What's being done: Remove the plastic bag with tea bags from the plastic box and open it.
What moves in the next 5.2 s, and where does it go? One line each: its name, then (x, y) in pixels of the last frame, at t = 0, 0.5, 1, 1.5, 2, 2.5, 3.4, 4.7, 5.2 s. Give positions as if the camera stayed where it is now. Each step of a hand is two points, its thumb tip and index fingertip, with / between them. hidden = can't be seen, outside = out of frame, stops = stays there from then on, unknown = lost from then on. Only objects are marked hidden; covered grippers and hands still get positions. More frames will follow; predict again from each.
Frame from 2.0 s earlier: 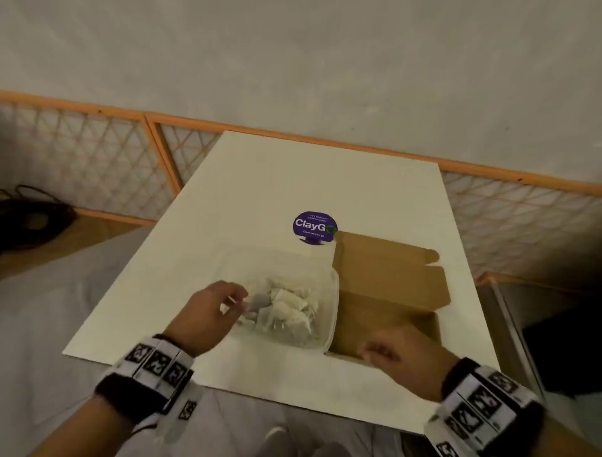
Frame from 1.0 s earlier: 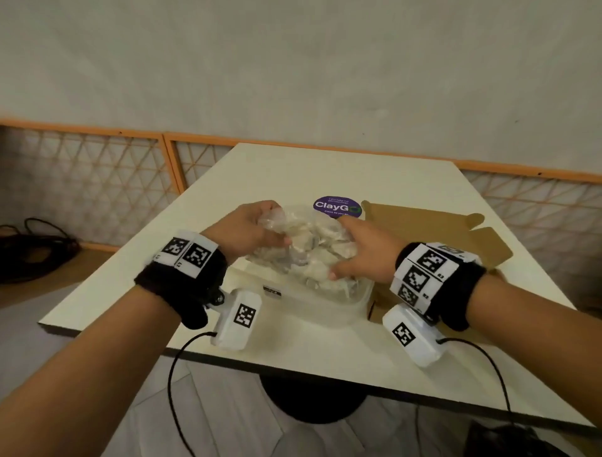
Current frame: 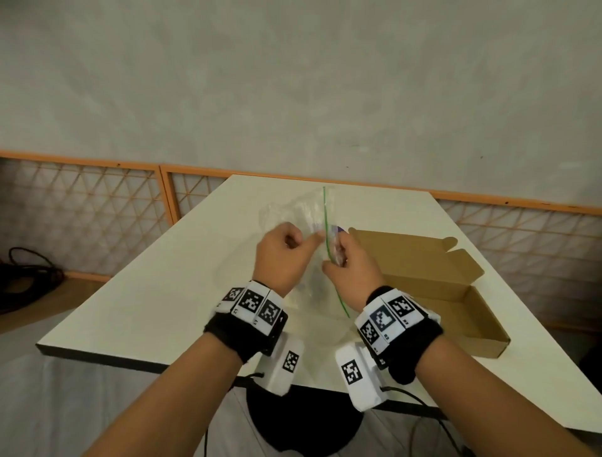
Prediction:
clear zip plastic bag with green seal: (306, 236) (310, 230) (309, 240) (335, 260) (346, 252) (326, 238) (314, 243) (328, 247) (329, 237)
left hand: (323, 232)/(303, 241) (328, 245)/(333, 245) (323, 239)/(326, 240) (303, 237)/(305, 245) (307, 221)/(315, 237) (320, 232)/(309, 243) (285, 218)/(306, 230) (316, 227)/(296, 246) (302, 210)/(295, 231)
right hand: (326, 261)/(332, 259) (325, 253)/(326, 249) (330, 248)/(331, 248) (382, 231)/(379, 228) (349, 256)/(357, 255) (347, 220)/(346, 218) (334, 238)/(337, 246) (363, 232)/(357, 235) (360, 209)/(358, 226)

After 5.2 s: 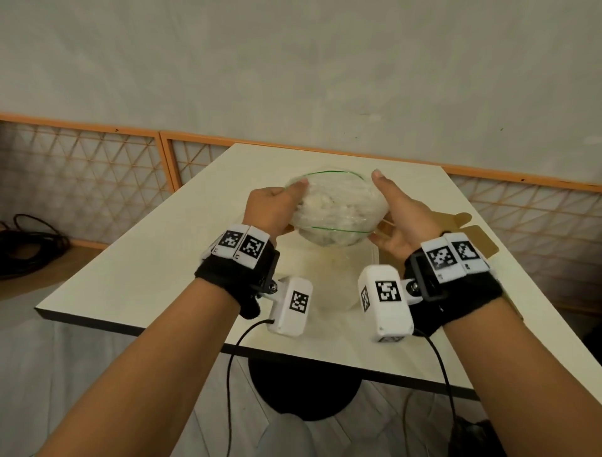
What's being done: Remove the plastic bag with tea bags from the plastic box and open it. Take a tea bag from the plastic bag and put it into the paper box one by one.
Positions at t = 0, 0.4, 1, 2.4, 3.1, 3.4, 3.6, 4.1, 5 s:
clear zip plastic bag with green seal: (335, 207) (330, 202) (326, 209) (328, 219) (330, 230) (322, 232) (326, 239) (331, 246) (336, 258)
bunch of tea bags: hidden hidden hidden (327, 209) (329, 220) (319, 215) (325, 222) (337, 236) (332, 240)
left hand: (307, 178)/(299, 200) (298, 172)/(304, 186) (283, 184)/(300, 202) (297, 185)/(314, 207) (297, 199)/(301, 214) (288, 214)/(298, 220) (308, 210)/(313, 214) (298, 251)/(319, 226) (313, 235)/(317, 230)
right hand: (370, 177)/(366, 196) (377, 186)/(363, 203) (364, 213)/(361, 217) (353, 203)/(349, 200) (354, 201)/(346, 205) (344, 184)/(345, 169) (327, 225)/(327, 205) (344, 222)/(338, 221) (337, 237)/(333, 224)

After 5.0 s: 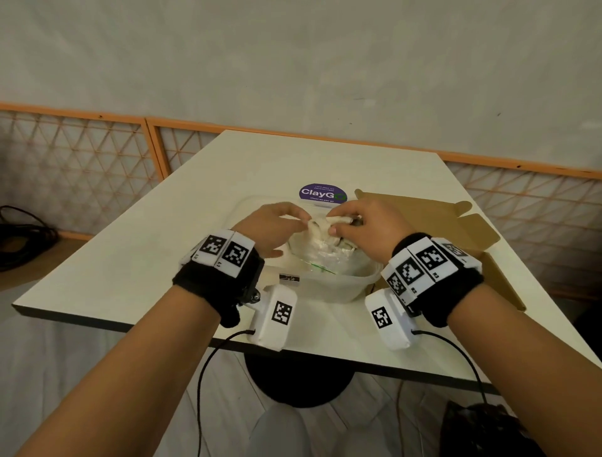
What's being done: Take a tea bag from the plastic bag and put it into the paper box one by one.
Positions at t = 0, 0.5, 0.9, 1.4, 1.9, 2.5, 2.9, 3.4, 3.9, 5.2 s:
bunch of tea bags: (325, 230) (318, 232) (335, 193) (330, 144) (312, 183) (269, 162) (286, 170) (269, 192) (280, 187) (334, 189)
white tea bag with string: hidden hidden hidden hidden hidden (356, 195) (372, 198) (358, 195) (344, 193) (412, 260)
left hand: (305, 225)/(309, 220) (322, 250)/(319, 218) (320, 249)/(299, 223) (282, 131)/(296, 147) (327, 168)/(333, 173) (273, 142)/(289, 145) (289, 140)/(305, 158) (290, 189)/(290, 192) (305, 175)/(309, 187) (356, 179)/(357, 185)
right hand: (330, 227)/(326, 213) (327, 233)/(317, 225) (345, 172)/(347, 160) (343, 119)/(342, 110) (308, 181)/(323, 144) (350, 199)/(348, 193) (374, 185)/(373, 182) (310, 220)/(301, 220) (347, 176)/(342, 177) (400, 238)/(406, 246)

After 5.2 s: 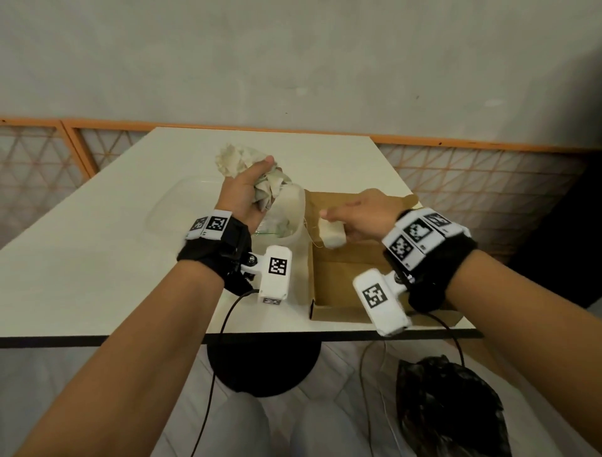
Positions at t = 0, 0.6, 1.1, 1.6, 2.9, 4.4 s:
bunch of tea bags: (252, 172) (260, 180) (287, 177) (284, 161) (327, 236) (279, 238)
white tea bag with string: (331, 232) (318, 223) (345, 174) (362, 196) (357, 255) (353, 250)
left hand: (273, 161)/(274, 167) (275, 164)/(272, 171) (319, 175)/(309, 180) (310, 158)/(306, 160) (351, 253)/(344, 242) (299, 222)/(300, 215)
right hand: (317, 212)/(327, 220) (295, 212)/(320, 217) (322, 154)/(330, 161) (350, 179)/(360, 189) (359, 243)/(361, 222) (348, 234)/(344, 230)

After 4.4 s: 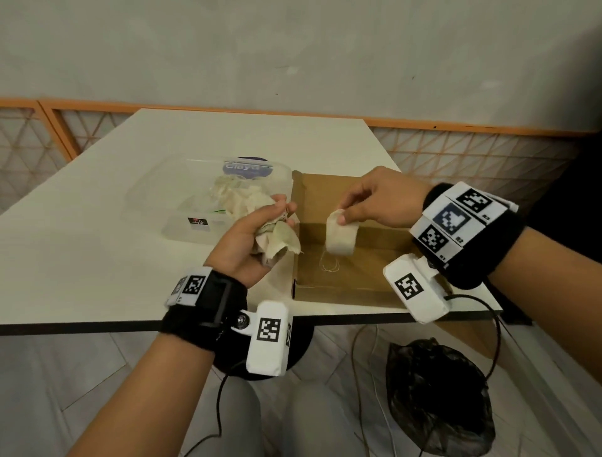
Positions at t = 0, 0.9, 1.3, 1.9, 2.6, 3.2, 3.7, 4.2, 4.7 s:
bunch of tea bags: (263, 221) (250, 246) (250, 247) (250, 245) (244, 245) (244, 245) stops
white tea bag with string: (340, 234) (288, 224) (281, 221) (274, 219) stops
square greenish-white tea bag: hidden (252, 234) (247, 237) (255, 231) (243, 228) (222, 230) (250, 246) (259, 230) (310, 235)
left hand: (284, 204)/(284, 197) (268, 232)/(267, 231) (268, 231)/(267, 231) (268, 232)/(268, 231) (268, 232)/(267, 231) (264, 226)/(270, 232) (270, 223)/(278, 223) (280, 232)/(277, 232) (274, 231)/(274, 230)
right hand: (335, 216)/(332, 213) (313, 223)/(312, 217) (321, 209)/(323, 200) (313, 244)/(318, 251) (309, 219)/(320, 231) (299, 230)/(296, 219) (277, 208)/(276, 202) (303, 209)/(305, 207) (336, 231)/(338, 228)

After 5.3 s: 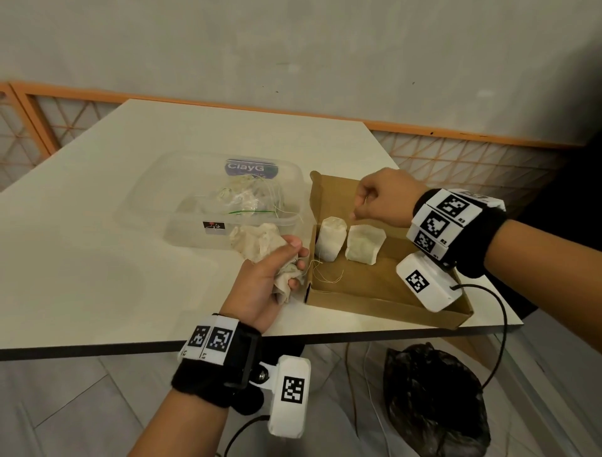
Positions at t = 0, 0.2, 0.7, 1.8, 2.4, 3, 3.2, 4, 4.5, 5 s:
white tea bag with string: hidden hidden hidden hidden (312, 262) (344, 257) (327, 254) (324, 266) stops
left hand: (299, 242)/(297, 240) (299, 241)/(296, 241) (298, 243)/(296, 241) (271, 233)/(309, 236) (303, 243)/(304, 234) (285, 239)/(286, 232) stops
right hand: (348, 214)/(357, 207) (338, 232)/(351, 231) (335, 239)/(343, 214) (289, 265)/(288, 246) (312, 236)/(315, 233) (355, 235)/(345, 231) (342, 236)/(336, 233) (333, 275)/(326, 275) (341, 248)/(343, 239) (318, 225)/(328, 210)

